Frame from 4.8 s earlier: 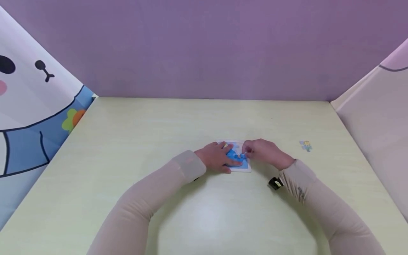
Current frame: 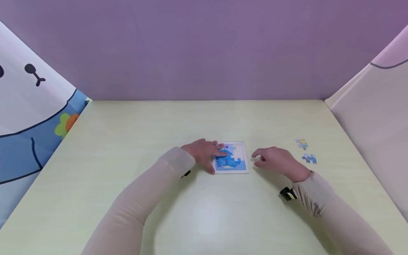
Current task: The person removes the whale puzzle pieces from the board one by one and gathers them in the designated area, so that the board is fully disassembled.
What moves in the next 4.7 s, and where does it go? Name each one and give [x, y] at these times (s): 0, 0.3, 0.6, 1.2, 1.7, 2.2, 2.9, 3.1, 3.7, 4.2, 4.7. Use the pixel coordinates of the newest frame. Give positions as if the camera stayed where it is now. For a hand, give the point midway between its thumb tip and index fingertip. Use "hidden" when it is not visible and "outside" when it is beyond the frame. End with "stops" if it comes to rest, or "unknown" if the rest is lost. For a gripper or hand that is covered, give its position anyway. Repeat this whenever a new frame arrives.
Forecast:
blue corner puzzle piece: [241, 166] [241, 166] [240, 166] [239, 166] [241, 166] [241, 166] [241, 165] [242, 163] [248, 162] [256, 163] [265, 163]
right hand: [253, 161] [243, 161] [240, 162] [239, 164] [239, 161] [239, 160] [241, 160] [242, 158] [249, 157] [257, 158] [266, 157]

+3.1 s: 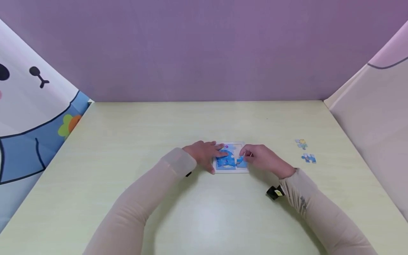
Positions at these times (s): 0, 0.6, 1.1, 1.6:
blue corner puzzle piece: [242, 163] [248, 161] [256, 163] [264, 162]
right hand: [242, 158] [249, 156] [256, 157] [265, 157]

